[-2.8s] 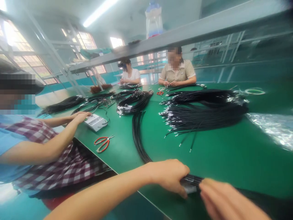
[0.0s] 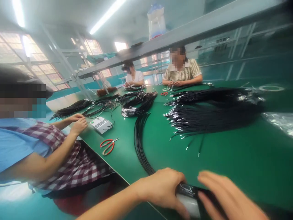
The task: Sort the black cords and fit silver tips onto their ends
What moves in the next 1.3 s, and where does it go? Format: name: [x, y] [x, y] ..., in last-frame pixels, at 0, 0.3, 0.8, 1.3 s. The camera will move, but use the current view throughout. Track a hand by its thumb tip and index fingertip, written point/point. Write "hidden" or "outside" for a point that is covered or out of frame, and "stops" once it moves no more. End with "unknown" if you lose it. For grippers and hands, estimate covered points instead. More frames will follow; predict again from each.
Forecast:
small roll of clear film: [188, 205] [186, 198] [185, 186] [184, 175]
left hand: outside/[185, 195] [185, 214]/[183, 186] [179, 211]/[182, 171] [178, 198]/[180, 176]
right hand: [199, 183]/[193, 172] [185, 176]/[192, 189] [178, 177]/[185, 184] [184, 184]/[179, 170]

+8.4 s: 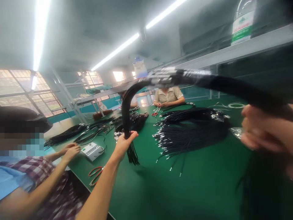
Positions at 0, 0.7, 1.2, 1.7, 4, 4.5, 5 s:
black cord bundle with film wrap: [183, 77] [213, 114] [219, 112] [217, 118] stops
left hand: [136, 132]/[135, 133] [171, 110]/[172, 107] [205, 128]/[206, 126] [207, 167]/[201, 159] [135, 169]/[138, 177] [142, 173]/[136, 172] [163, 171]/[159, 173]
right hand: [238, 106]/[250, 120] [198, 129]/[194, 133] unknown

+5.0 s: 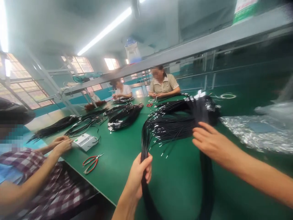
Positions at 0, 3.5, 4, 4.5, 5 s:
long black cord bundle: [153, 214] [137, 186] [139, 186] [147, 184] [153, 180]
left hand: [153, 156]/[150, 158] [131, 188]/[133, 178] [137, 181]/[137, 180] [139, 178]/[139, 177] [142, 175]/[141, 178]

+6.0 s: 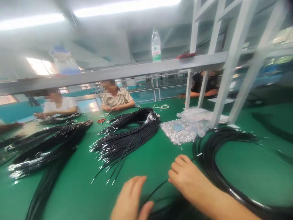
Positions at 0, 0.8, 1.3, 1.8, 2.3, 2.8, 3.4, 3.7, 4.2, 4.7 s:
single black cord: [157, 189] [160, 161] [163, 164] [165, 165] [166, 166] [167, 167] [166, 165] stops
small silver tip: hidden hidden [185, 146] [185, 148] [185, 150] [184, 155] [183, 148] [181, 147] [182, 148] [184, 151]
left hand: [156, 195]/[155, 176] [161, 160]/[163, 168] [163, 163]/[166, 170] [165, 166]/[168, 173] [166, 166]/[169, 175] [166, 167]/[170, 176] [164, 165]/[166, 162] [167, 174]/[168, 166] [164, 166]/[167, 172] [165, 167]/[168, 174]
right hand: [169, 174]/[175, 180] [182, 148]/[181, 150] [187, 144]/[185, 145] [187, 146]/[184, 147] [185, 148]/[184, 149] [180, 153]/[181, 153] [180, 154]/[180, 154] [181, 146]/[180, 147] [180, 143]/[181, 147] [187, 147]/[187, 147]

